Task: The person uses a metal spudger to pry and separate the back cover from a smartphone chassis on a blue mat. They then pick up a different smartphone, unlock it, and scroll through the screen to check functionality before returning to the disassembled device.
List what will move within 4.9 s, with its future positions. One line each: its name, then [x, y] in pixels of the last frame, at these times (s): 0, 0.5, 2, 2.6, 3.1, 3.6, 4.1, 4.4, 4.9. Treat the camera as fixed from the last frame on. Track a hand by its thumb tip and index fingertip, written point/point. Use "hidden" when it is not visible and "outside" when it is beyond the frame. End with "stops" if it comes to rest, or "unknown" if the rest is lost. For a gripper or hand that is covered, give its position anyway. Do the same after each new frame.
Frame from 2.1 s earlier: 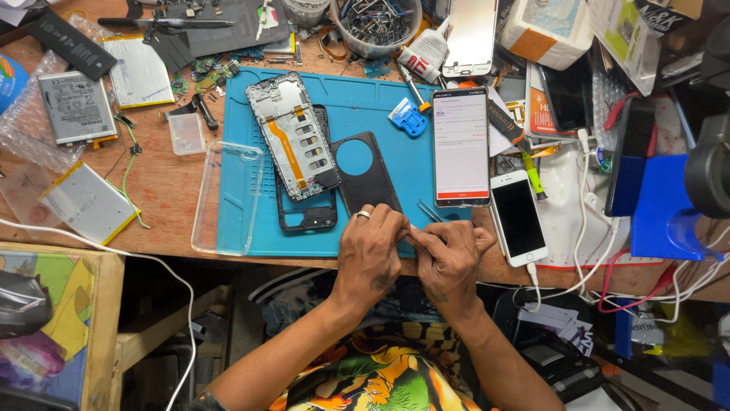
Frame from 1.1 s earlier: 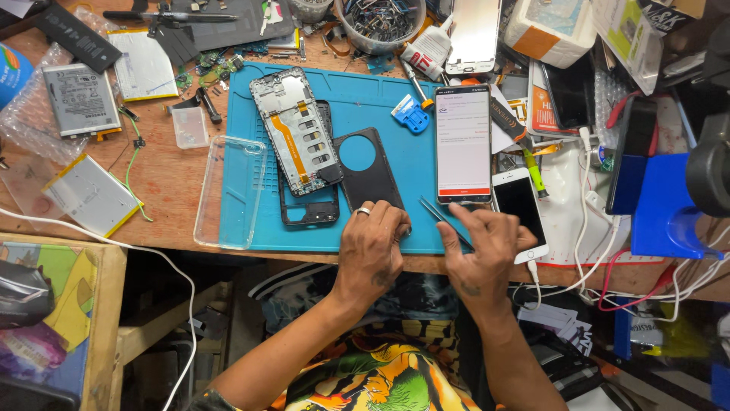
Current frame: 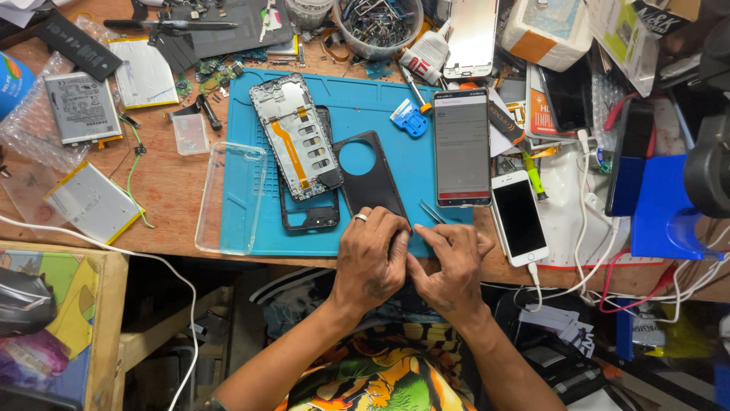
left hand: [406, 232]/[403, 233] [401, 238]/[405, 231] [394, 235]/[395, 234] [395, 236]/[395, 235] [393, 236]/[406, 232] [398, 233]/[401, 237] [396, 236]/[405, 234] [410, 239]/[404, 239] [402, 253]/[404, 236]
right hand: [405, 256]/[418, 229] [404, 252]/[416, 229] [404, 245]/[412, 233] [405, 243]/[413, 233] [405, 245]/[412, 234] [406, 245]/[411, 232] [405, 246]/[413, 236] [408, 249]/[416, 229] [416, 245]/[421, 227]

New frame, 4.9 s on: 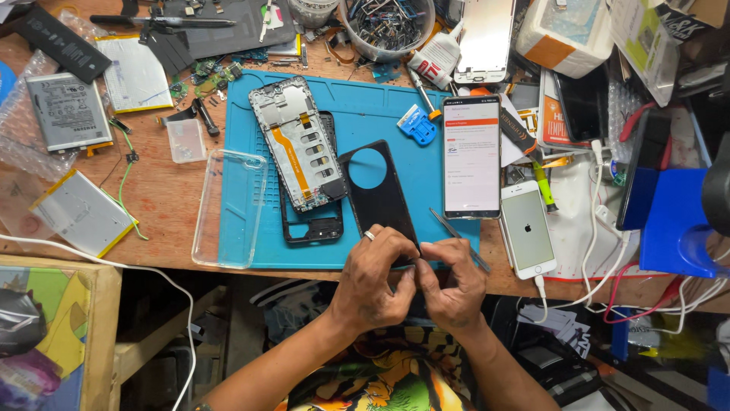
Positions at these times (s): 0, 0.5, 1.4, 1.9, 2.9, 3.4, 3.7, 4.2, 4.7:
black phone back cover with round cutout: [379, 200] [389, 205] [474, 205] [470, 206] [474, 204] [481, 206] [496, 210] [494, 191] [484, 180]
left hand: [405, 271]/[407, 256] [402, 269]/[407, 265] [416, 245]/[404, 232] [414, 245]/[401, 242] [420, 254]/[422, 244] [422, 257]/[417, 251] [431, 247]/[430, 236] [445, 244]/[455, 238] [445, 231]/[439, 229]
right hand: [419, 261]/[425, 243] [415, 247]/[416, 224] [429, 243]/[434, 234] [421, 239]/[428, 234] [442, 236]/[434, 237] [443, 240]/[441, 240] [457, 236]/[450, 235] [463, 223]/[455, 222] [456, 219]/[455, 226]

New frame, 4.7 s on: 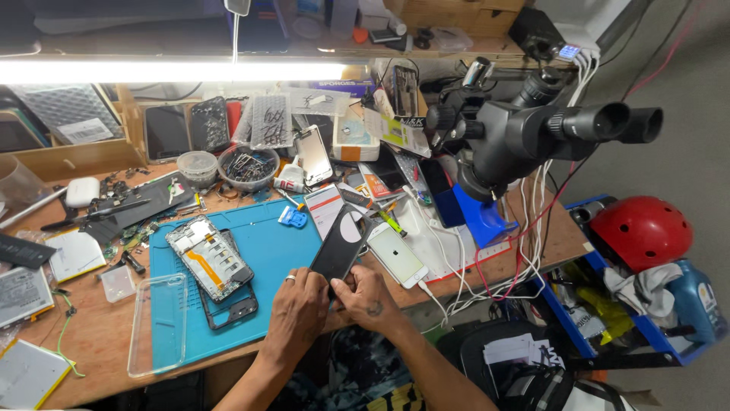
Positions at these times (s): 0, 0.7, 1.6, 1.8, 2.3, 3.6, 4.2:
black phone back cover with round cutout: [340, 248] [347, 238] [341, 233] [337, 239] [337, 241] [328, 232] [341, 238]
left hand: [324, 288]/[320, 289] [323, 270]/[316, 273] [309, 261]/[307, 260] [304, 268]/[303, 266] [287, 278]/[291, 268] [279, 256]/[283, 260] [296, 258]/[291, 251]
right hand: [334, 280]/[340, 289] [336, 268]/[334, 270] [326, 262]/[325, 260] [318, 260]/[317, 261] [313, 254]/[311, 255] [302, 246]/[300, 251] [314, 248]/[312, 246]

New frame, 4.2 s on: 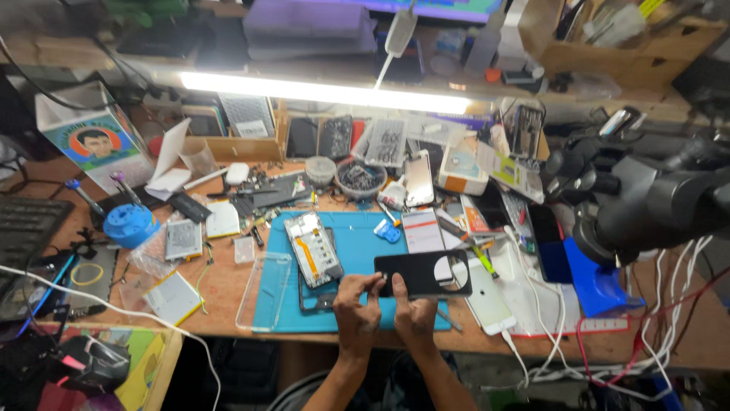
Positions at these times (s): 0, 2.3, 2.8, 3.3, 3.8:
black phone back cover with round cutout: [422, 274] [443, 289] [448, 286] [452, 283] [411, 275]
right hand: [396, 277]/[394, 275] [433, 297]/[440, 280] unknown

